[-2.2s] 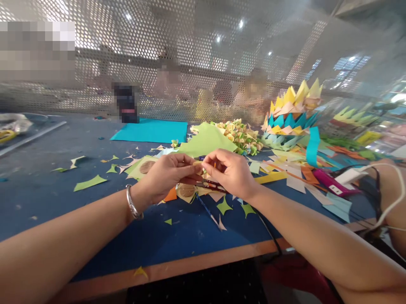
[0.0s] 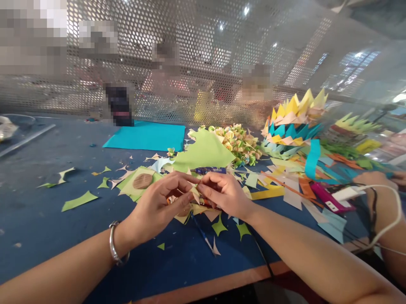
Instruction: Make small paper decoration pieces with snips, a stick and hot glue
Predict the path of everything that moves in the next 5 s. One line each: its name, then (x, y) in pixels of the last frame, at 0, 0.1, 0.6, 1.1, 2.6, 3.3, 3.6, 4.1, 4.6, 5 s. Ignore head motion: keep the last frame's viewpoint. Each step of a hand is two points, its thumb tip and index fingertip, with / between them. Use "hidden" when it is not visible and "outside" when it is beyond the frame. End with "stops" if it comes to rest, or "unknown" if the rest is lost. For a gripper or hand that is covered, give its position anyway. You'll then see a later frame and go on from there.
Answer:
small yellow paper petal: (196, 183) (196, 184) (181, 178) (175, 170) (161, 158) (172, 165) (176, 167) (176, 168) (175, 166) (172, 162)
blue hot glue gun: (206, 171) (206, 171) (214, 176) (216, 163) (225, 153) (218, 166) (215, 169) (214, 170) (214, 169) (217, 163)
left hand: (194, 193)/(191, 200) (193, 193)/(190, 200) (182, 180)/(180, 184) (173, 173)/(172, 176) (163, 161)/(161, 166) (171, 168)/(169, 174) (173, 173)/(170, 177) (175, 174)/(171, 177) (173, 171)/(171, 176) (171, 167)/(168, 172)
right hand: (197, 189)/(202, 194) (197, 190)/(201, 195) (219, 177)/(226, 182) (217, 168)/(223, 172) (229, 162)/(220, 165) (213, 181)/(220, 193) (211, 183)/(224, 194) (211, 183)/(212, 189) (211, 183)/(220, 191) (211, 174)/(222, 189)

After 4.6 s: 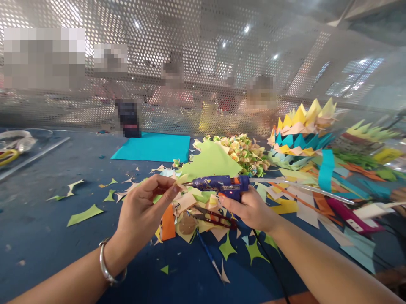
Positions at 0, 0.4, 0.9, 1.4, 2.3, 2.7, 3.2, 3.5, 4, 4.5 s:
small yellow paper petal: (181, 181) (178, 177) (183, 184) (189, 195) (198, 204) stops
blue hot glue gun: (222, 185) (225, 178) (222, 184) (213, 190) stops
left hand: (179, 187)/(177, 192) (178, 182)/(174, 188) (185, 188)/(177, 193) (189, 192)/(182, 198) (199, 204)/(198, 203) (198, 205)/(196, 205) (199, 205)/(195, 211) (199, 203)/(197, 202) (202, 206)/(200, 203) (201, 209)/(200, 206)
right hand: (219, 199)/(228, 208) (218, 189)/(230, 205) (218, 188)/(229, 197) (214, 192)/(218, 197) (205, 209)/(206, 213) (206, 209)/(204, 213) (205, 210)/(205, 214) (206, 211)/(205, 214) (201, 214)/(204, 213) (203, 213)/(205, 212)

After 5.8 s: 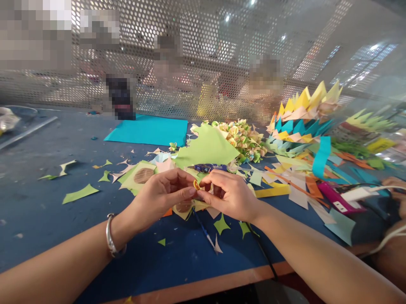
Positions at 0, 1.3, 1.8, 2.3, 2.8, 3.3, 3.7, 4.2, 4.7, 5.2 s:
left hand: (198, 190)/(196, 185) (197, 186)/(195, 188) (199, 188)/(194, 188) (199, 188)/(194, 188) (200, 191)/(195, 191) (203, 197)/(198, 191) (203, 201)/(198, 191) (201, 199)/(197, 191) (201, 203)/(200, 191) (202, 201)/(199, 199)
right hand: (199, 194)/(202, 193) (202, 193)/(203, 193) stops

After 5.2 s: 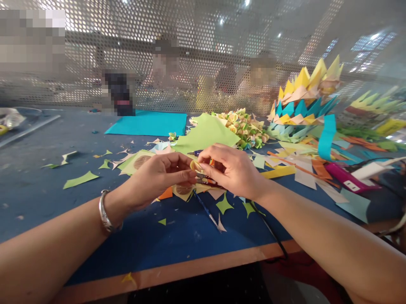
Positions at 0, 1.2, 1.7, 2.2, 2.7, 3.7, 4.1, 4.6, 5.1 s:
small yellow paper petal: (195, 165) (197, 169) (190, 169) (187, 164) (180, 153) (166, 139) (164, 138) (179, 149) (181, 153)
blue hot glue gun: (207, 151) (207, 151) (207, 151) (207, 151) (207, 151) (217, 156) (223, 131) (219, 130) (218, 133)
pale yellow pointed paper scrap: hidden hidden hidden hidden hidden hidden (193, 121) (182, 127) (194, 160)
left hand: (200, 173)/(197, 173) (198, 169)/(195, 170) (190, 161)/(189, 163) (186, 158)/(184, 156) (180, 153)/(175, 147) (167, 139)/(158, 142) (167, 139)/(159, 142) (179, 149)/(170, 152) (182, 152)/(174, 157)
right hand: (203, 165)/(201, 168) (200, 173)/(200, 175) (198, 174)/(198, 173) (199, 171)/(198, 172) (206, 163)/(205, 163) (218, 159)/(225, 160) (227, 131)/(230, 134) (223, 142)/(229, 149) (218, 148)/(219, 155)

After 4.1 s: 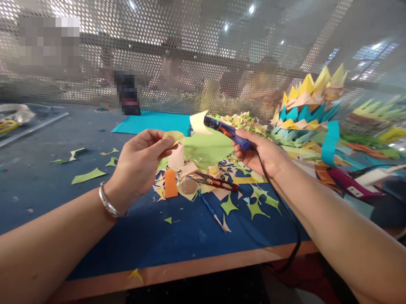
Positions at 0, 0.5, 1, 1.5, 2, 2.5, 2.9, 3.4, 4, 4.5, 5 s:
small yellow paper petal: (174, 138) (188, 148) (189, 152) (188, 151) (185, 154) (184, 154) (184, 154) (184, 153) (183, 152) (183, 154) (183, 155)
blue hot glue gun: (228, 133) (226, 131) (225, 135) (227, 135) (223, 144) (221, 147) (220, 148) (221, 149) (223, 146) (219, 152) (219, 153)
pale yellow pointed paper scrap: (199, 122) (190, 127) (201, 160) (201, 160) (201, 160) (201, 160) (201, 160) (201, 160) (201, 160) hidden hidden
left hand: (177, 138)/(169, 141) (188, 148)/(180, 151) (190, 151)/(182, 156) (186, 151)/(179, 150) (181, 152)/(180, 151) stops
right hand: (234, 132)/(236, 136) (230, 143)/(236, 150) (226, 149)/(227, 156) (226, 153)/(233, 158) (218, 158)/(232, 169) (218, 161)/(226, 166) (218, 163)/(220, 167) (218, 162)/(219, 165) (219, 160)/(228, 169) (216, 165)/(214, 166) (216, 165)/(215, 166)

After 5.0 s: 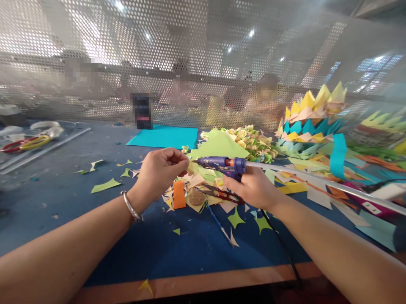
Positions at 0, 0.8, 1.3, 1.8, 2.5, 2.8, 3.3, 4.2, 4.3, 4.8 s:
small yellow paper petal: (193, 167) (192, 167) (195, 165) (199, 168) (209, 174) (208, 176) (209, 174) (204, 177) (204, 175) (201, 197)
blue hot glue gun: (226, 165) (230, 158) (231, 164) (226, 170) stops
left hand: (189, 162)/(188, 165) (190, 164)/(188, 166) (193, 163)/(188, 163) (193, 163)/(190, 165) (207, 175)/(205, 175) (210, 180)/(205, 182) (212, 179)/(206, 184) (206, 176)/(201, 184) (205, 174)/(199, 184) (197, 203)/(185, 207)
right hand: (224, 177)/(223, 178) (226, 170)/(235, 179) (223, 170)/(230, 178) (226, 166)/(237, 173) (213, 177)/(219, 187) (213, 180)/(216, 189) (211, 182)/(217, 190) (215, 193)/(219, 197) (219, 194)/(221, 198) (230, 195)/(231, 197)

